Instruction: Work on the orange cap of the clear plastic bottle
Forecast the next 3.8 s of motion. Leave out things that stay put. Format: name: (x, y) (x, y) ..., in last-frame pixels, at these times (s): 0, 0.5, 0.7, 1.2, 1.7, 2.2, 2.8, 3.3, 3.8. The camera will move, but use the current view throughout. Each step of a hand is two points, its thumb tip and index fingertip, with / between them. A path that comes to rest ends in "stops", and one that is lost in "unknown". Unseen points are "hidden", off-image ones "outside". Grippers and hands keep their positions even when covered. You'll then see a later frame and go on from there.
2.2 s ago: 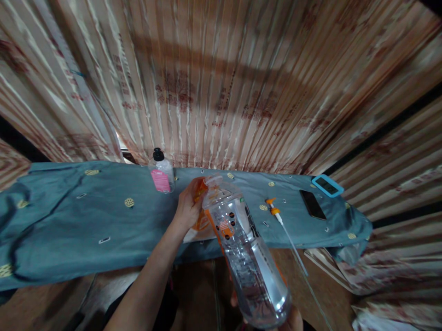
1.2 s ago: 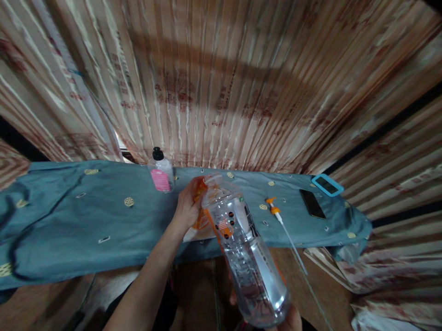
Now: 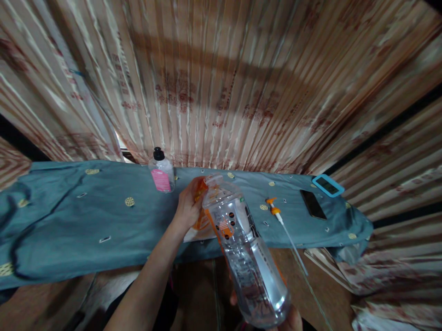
right hand: (294, 307)/(260, 266) (294, 309)/(256, 269) (293, 311)/(253, 274) stops

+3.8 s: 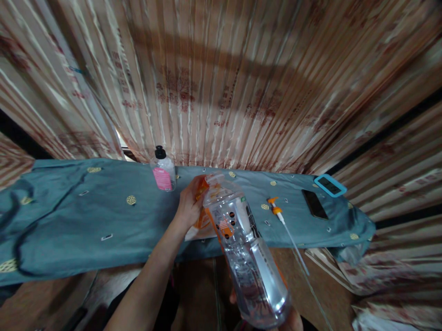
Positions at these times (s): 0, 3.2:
right hand: (295, 315)/(252, 272) (298, 319)/(257, 261)

